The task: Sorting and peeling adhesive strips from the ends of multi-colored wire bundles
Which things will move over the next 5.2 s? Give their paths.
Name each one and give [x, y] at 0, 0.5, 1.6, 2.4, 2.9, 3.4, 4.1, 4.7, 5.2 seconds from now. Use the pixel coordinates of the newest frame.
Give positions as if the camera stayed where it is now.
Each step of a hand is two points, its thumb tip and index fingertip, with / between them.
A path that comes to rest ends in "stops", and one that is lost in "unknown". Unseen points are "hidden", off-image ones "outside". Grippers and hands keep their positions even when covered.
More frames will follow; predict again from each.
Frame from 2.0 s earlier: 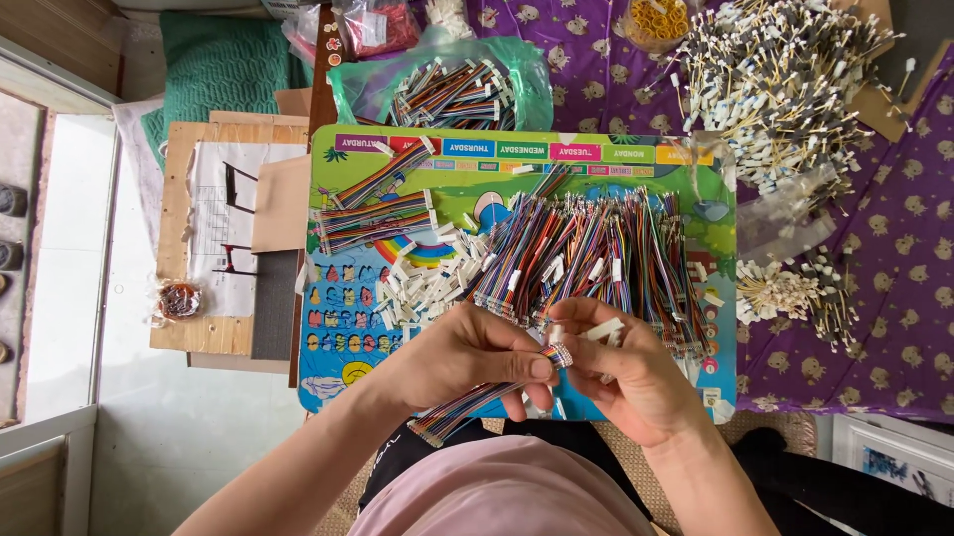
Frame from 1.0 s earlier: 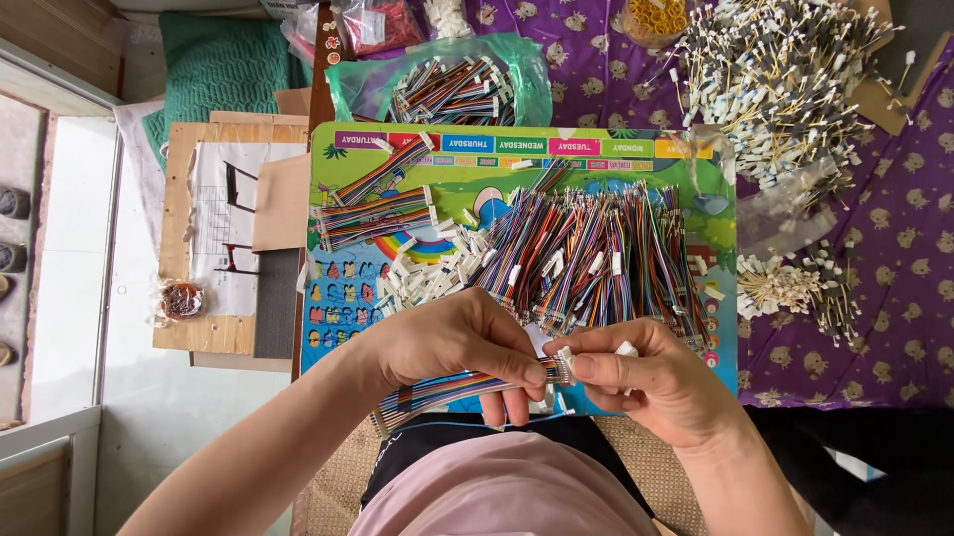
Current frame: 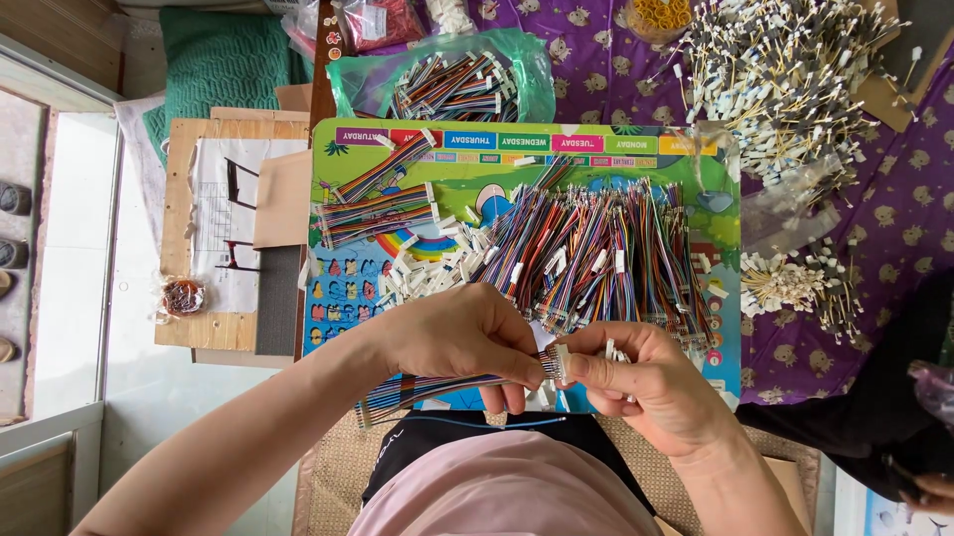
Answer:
multi-colored wire bundle: [455, 383] [454, 384] hidden [463, 332] [457, 339] [460, 349] [417, 255] [393, 204] [393, 204]
handful of white plastic connectors: [616, 354] [609, 356] [588, 348] [600, 363] [598, 344] [595, 340] [598, 348] hidden hidden
left hand: [542, 380]/[529, 399] [542, 376]/[520, 397] [526, 337]/[504, 355] [539, 382]/[525, 384] [528, 355]/[514, 357] [533, 354]/[537, 348] [415, 173]/[411, 178] [522, 292]/[487, 293] [508, 347]/[504, 324]
right hand: [570, 364]/[564, 357] [553, 363]/[552, 360] [544, 346]/[541, 335] [564, 326]/[556, 319] [557, 339]/[551, 328] [554, 341]/[552, 335] [591, 301]/[561, 312] [558, 308]/[541, 311] [524, 312]/[511, 337]

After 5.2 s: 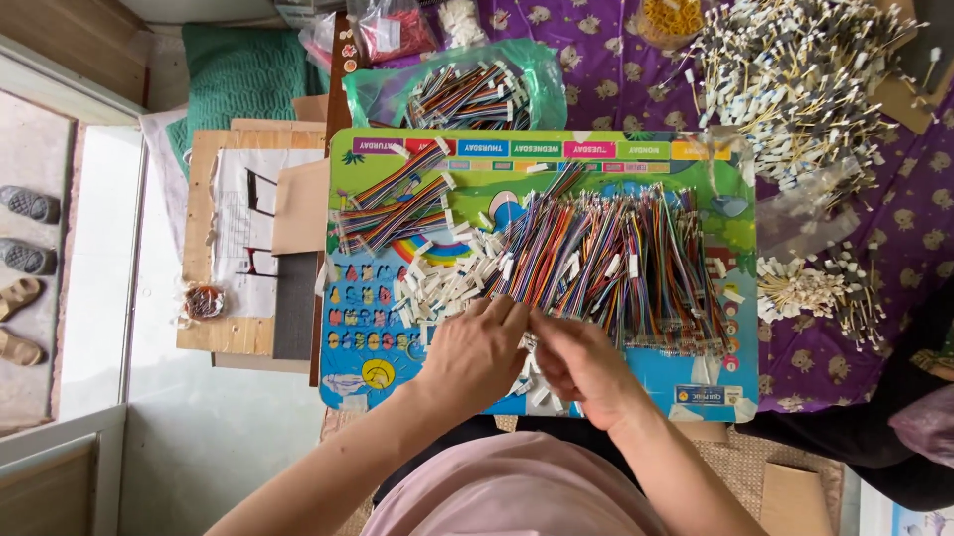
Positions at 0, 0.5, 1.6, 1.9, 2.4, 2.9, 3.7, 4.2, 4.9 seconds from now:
multi-colored wire bundle: [525, 261] [545, 297] [528, 398] [531, 404] [517, 387] [504, 406] [482, 400] [479, 390] [485, 379]
left hand: [521, 356]/[516, 333] [556, 345]/[566, 341] [581, 356]/[581, 363] [596, 357]/[595, 375] [566, 340]/[575, 350] [566, 382]/[571, 397] [558, 395]/[557, 409] [560, 385]/[549, 403] [561, 369]/[553, 393]
right hand: [537, 321]/[524, 346] [538, 381]/[527, 394] [587, 309]/[569, 342] [585, 305]/[583, 357] [606, 307]/[562, 299] [580, 384]/[557, 331] [594, 381]/[582, 369] [587, 378]/[579, 365] [570, 373]/[568, 371]

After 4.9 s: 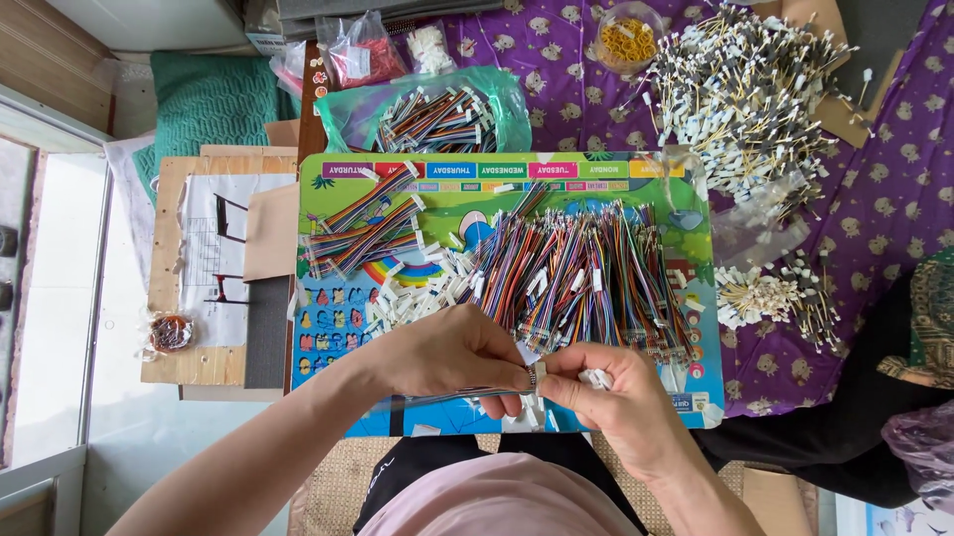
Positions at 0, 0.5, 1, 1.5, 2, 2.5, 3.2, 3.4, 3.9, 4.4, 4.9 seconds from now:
multi-colored wire bundle: [452, 393] [484, 365] [467, 361] [380, 223] stops
multi-colored wire bundle: hidden hidden hidden hidden [511, 276] [511, 277] [499, 316] [500, 322] [500, 382] [497, 393] [493, 393]
left hand: [527, 380]/[520, 404] [520, 375]/[508, 401] [498, 362]/[489, 386] [500, 311]/[471, 301] [509, 327]/[483, 327] [511, 361]/[502, 349] [521, 340]/[525, 349] [522, 349]/[529, 361] [545, 340]/[545, 352] [530, 353]/[541, 365] [537, 352]/[535, 369]
right hand: [538, 384]/[536, 382] [540, 376]/[540, 360] [518, 368]/[516, 355] [589, 323]/[572, 319] [520, 326]/[507, 350] [517, 327]/[501, 364] [512, 396]/[509, 411] [515, 404]/[517, 425] [567, 324]/[600, 380] [544, 320]/[533, 328] [543, 323]/[562, 369]

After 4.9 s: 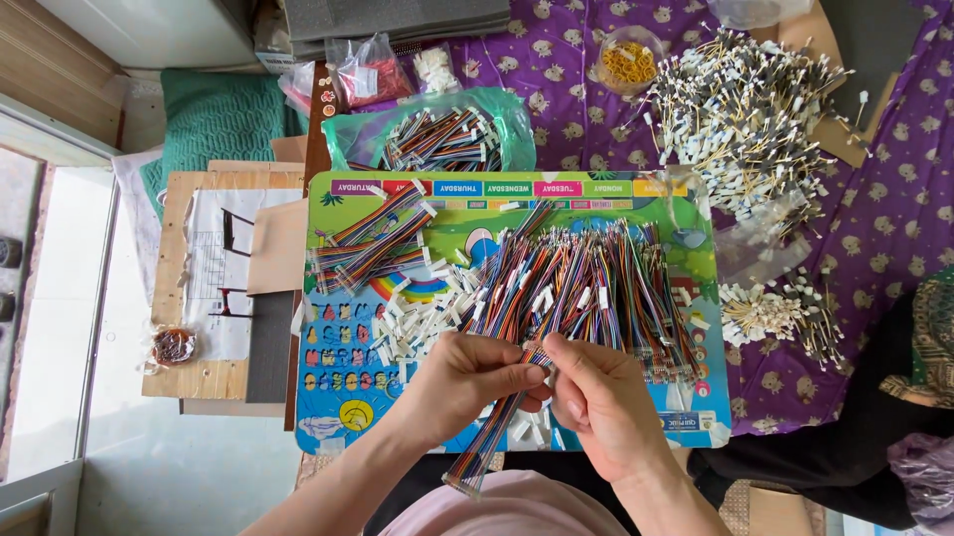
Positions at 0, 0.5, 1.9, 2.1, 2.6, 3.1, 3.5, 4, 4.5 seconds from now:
multi-colored wire bundle: [501, 415] [491, 395] [455, 416] [453, 418] [450, 417] [453, 416] [449, 407] [473, 395] [490, 371]
handful of white plastic connectors: hidden [574, 373] hidden hidden hidden [602, 392] [589, 392] stops
left hand: [545, 375]/[543, 392] [528, 356]/[538, 369] [525, 411]/[523, 427] [525, 413]/[523, 427] [526, 417]/[519, 432] [531, 409]/[518, 427] [530, 400]/[511, 422] [512, 394]/[497, 420] [527, 380]/[504, 403]
right hand: [550, 345]/[569, 392] [582, 341]/[547, 321] [556, 399]/[543, 385] [556, 401]/[544, 388] [558, 407]/[548, 395] [552, 397]/[550, 395] [547, 396]/[547, 391] [527, 393]/[528, 379] [543, 377]/[539, 363]

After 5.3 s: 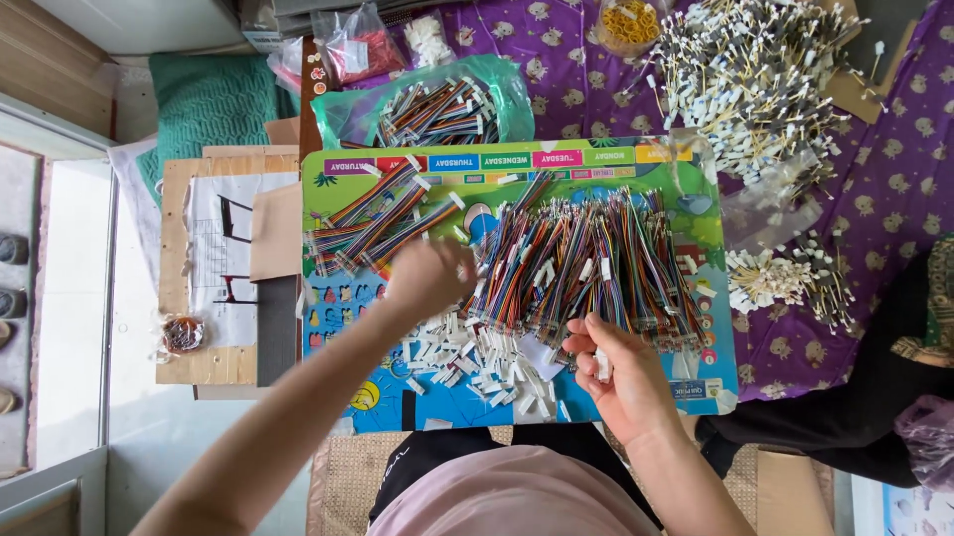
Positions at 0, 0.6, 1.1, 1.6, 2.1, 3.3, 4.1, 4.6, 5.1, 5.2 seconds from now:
multi-colored wire bundle: hidden hidden [522, 305] [509, 324] [521, 398] [513, 407] [499, 416] [486, 373] [471, 397] [471, 395]
handful of white plastic connectors: [602, 363] hidden hidden hidden hidden hidden hidden [573, 363] hidden hidden
left hand: [477, 275]/[465, 277] [541, 366]/[529, 351] [534, 336]/[547, 344] [506, 271]/[525, 273] [574, 358]/[574, 376] [557, 375]/[564, 381] [557, 373]/[554, 390] [529, 336]/[537, 349] [528, 378]/[537, 390] [528, 376]/[539, 387]
right hand: [590, 320]/[572, 324] [531, 328]/[521, 346] [523, 385]/[532, 415] [517, 410]/[552, 460] [573, 316]/[564, 351] [578, 331]/[606, 385] [557, 342]/[534, 345] [575, 331]/[551, 308] [538, 357]/[528, 336] [535, 367]/[520, 336]

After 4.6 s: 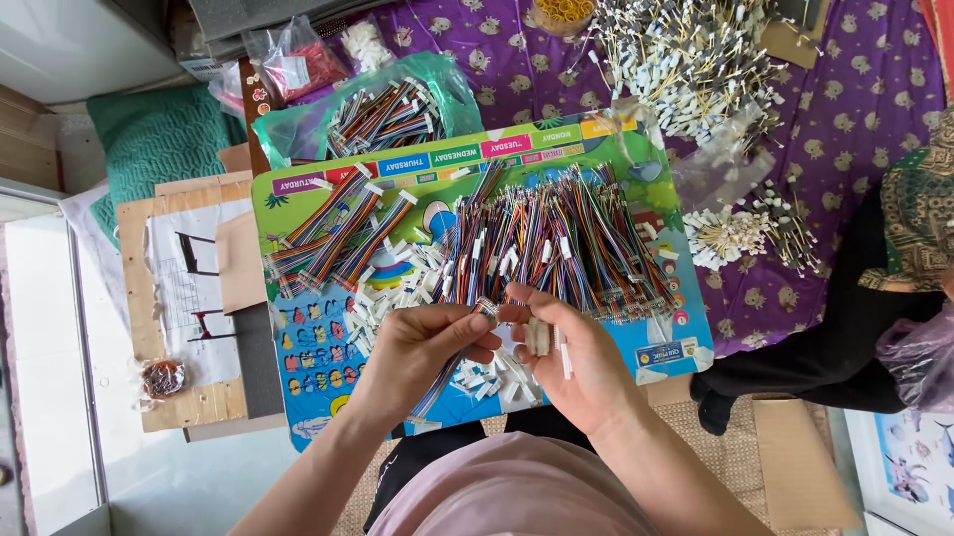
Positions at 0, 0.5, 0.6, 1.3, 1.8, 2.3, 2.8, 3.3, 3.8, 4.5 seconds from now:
multi-colored wire bundle: [450, 362] [442, 388] [442, 386] [418, 391] [414, 389] [415, 392] [419, 402] [420, 408] stops
handful of white plastic connectors: [540, 339] hidden hidden hidden hidden [560, 355] [564, 368] stops
left hand: [487, 319]/[499, 331] [491, 360]/[503, 370] [490, 358]/[504, 367] [492, 373]/[490, 389] [486, 377]/[489, 391] [491, 383]/[491, 395] [494, 395]/[492, 409] [494, 402]/[494, 415] [497, 394]/[491, 410] [494, 395]/[486, 414]
right hand: [536, 308]/[511, 289] [504, 339]/[494, 320] [503, 349]/[485, 322] [520, 358]/[509, 349] [523, 367]/[510, 360] [514, 371]/[507, 361] [518, 392]/[516, 381] [526, 394]/[520, 380] [516, 385]/[516, 375] [511, 385]/[511, 378]

